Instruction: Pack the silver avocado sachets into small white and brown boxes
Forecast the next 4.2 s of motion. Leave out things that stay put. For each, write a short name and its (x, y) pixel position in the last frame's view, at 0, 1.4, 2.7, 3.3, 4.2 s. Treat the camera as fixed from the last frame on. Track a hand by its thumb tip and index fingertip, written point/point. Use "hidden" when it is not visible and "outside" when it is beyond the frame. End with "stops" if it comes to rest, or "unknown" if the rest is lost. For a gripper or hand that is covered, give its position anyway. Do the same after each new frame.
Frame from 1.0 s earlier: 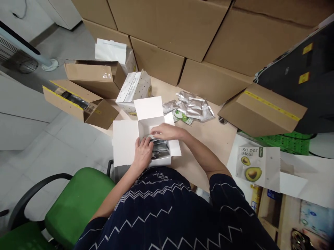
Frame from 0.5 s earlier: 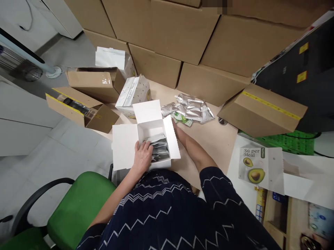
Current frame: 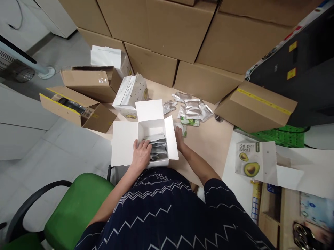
silver avocado sachet: (181, 129) (154, 141) (156, 138) (156, 138) hidden
silver avocado sachet: (193, 108) (193, 108) (196, 114) (174, 112) (153, 137)
left hand: (146, 151)/(151, 149) (148, 149)/(152, 148) (149, 149)/(152, 150) (149, 149)/(152, 150) (154, 148)/(155, 145)
right hand: (172, 135)/(170, 130) (152, 141)/(152, 140) (198, 118)/(194, 118) (190, 114)/(187, 113) (155, 135)/(154, 137)

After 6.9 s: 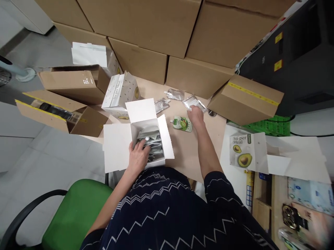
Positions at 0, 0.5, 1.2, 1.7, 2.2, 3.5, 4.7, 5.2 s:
silver avocado sachet: (195, 104) (195, 106) (179, 117) (179, 121) (184, 106) (149, 135) hidden hidden
green and silver avocado sachet: (182, 124) (182, 124) (182, 124) (182, 124) (182, 124) (182, 124) (186, 115) (142, 125)
right hand: (188, 111)/(187, 110) (195, 119)/(194, 118) (176, 132)/(176, 118) (178, 131)/(179, 124) (192, 114)/(188, 112) (153, 130)/(153, 133) (194, 112)/(192, 110) (147, 119)/(140, 119)

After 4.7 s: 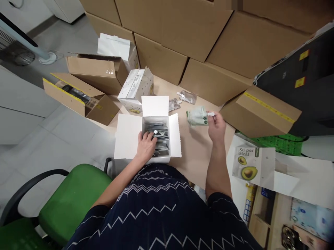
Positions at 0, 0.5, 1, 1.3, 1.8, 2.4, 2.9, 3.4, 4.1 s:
green and silver avocado sachet: (198, 116) (156, 118) (153, 123) (154, 126) (153, 125) (155, 123) (155, 123) (155, 123) hidden
silver avocado sachet: (174, 104) (174, 104) (174, 104) (174, 104) (174, 104) (174, 104) (174, 108) (190, 123) (156, 126)
left hand: (154, 141)/(156, 141) (154, 141)/(157, 141) (153, 140)/(157, 140) (153, 141)/(158, 141) (153, 140)/(158, 139) (153, 142)/(157, 143) (153, 143)/(157, 143) (158, 142)/(158, 141) (153, 135)/(155, 131)
right hand: (208, 114)/(205, 112) (162, 114)/(155, 113) (156, 120)/(151, 121) (159, 125)/(157, 126) (157, 125)/(155, 124) (165, 95)/(165, 100) (171, 113)/(171, 105) (189, 123)/(189, 122) (163, 123)/(159, 125)

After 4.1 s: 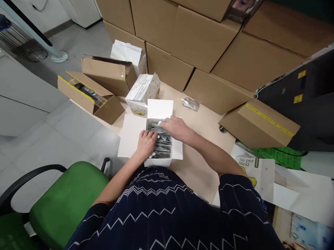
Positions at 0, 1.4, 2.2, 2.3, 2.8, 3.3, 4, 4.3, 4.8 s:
silver avocado sachet: (191, 103) (190, 102) (192, 135) (192, 139) (198, 143) (177, 141) (163, 146) (158, 148) (157, 148)
left hand: (156, 137)/(158, 133) (162, 157)/(167, 154) (164, 156)/(167, 153) (163, 156)/(167, 153) (158, 153)/(161, 149) (158, 150)/(159, 143) (157, 148)/(155, 147) (156, 150)/(155, 153) (157, 152)/(158, 152)
right hand: (167, 126)/(163, 128) (181, 101)/(184, 96) unknown

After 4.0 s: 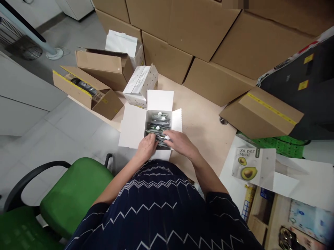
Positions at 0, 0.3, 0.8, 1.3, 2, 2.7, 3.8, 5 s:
white Super Meal avocado box: (158, 131) (158, 131) (158, 131) (158, 132) (175, 133) (176, 133) (175, 127) (175, 131)
silver avocado sachet: (162, 139) (158, 141) (157, 142) (157, 145) hidden hidden hidden hidden
left hand: (157, 141)/(155, 141) (156, 143)/(155, 146) (157, 145)/(158, 145) (144, 152)/(141, 157) (153, 121)/(150, 114) (151, 140)/(157, 132) (165, 136)/(155, 108) (164, 143)/(163, 127)
right hand: (165, 140)/(162, 138) (161, 140)/(160, 143) (160, 140)/(160, 142) (176, 114)/(177, 110) (195, 151)/(196, 155) (190, 147)/(184, 141) (185, 135)/(200, 113) (184, 147)/(190, 130)

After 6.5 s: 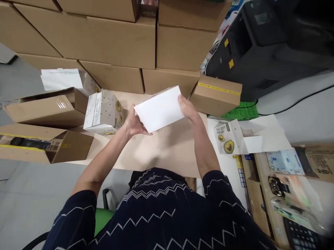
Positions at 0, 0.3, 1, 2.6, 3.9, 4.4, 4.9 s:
white Super Meal avocado box: (159, 109) (159, 93) (201, 137) (209, 124) stops
white Super Meal avocado box: (104, 112) (104, 112) (104, 112) (124, 148) (152, 123) (204, 159) (216, 152)
left hand: (134, 104)/(151, 113) (131, 94)/(146, 104) (175, 160)/(174, 137) (91, 164)/(97, 158) (127, 147)/(133, 131) (169, 170)/(177, 163) (106, 129)/(101, 128)
right hand: (179, 94)/(174, 95) (181, 69)/(175, 79) (216, 152)/(209, 145) (151, 138)/(147, 139) unknown

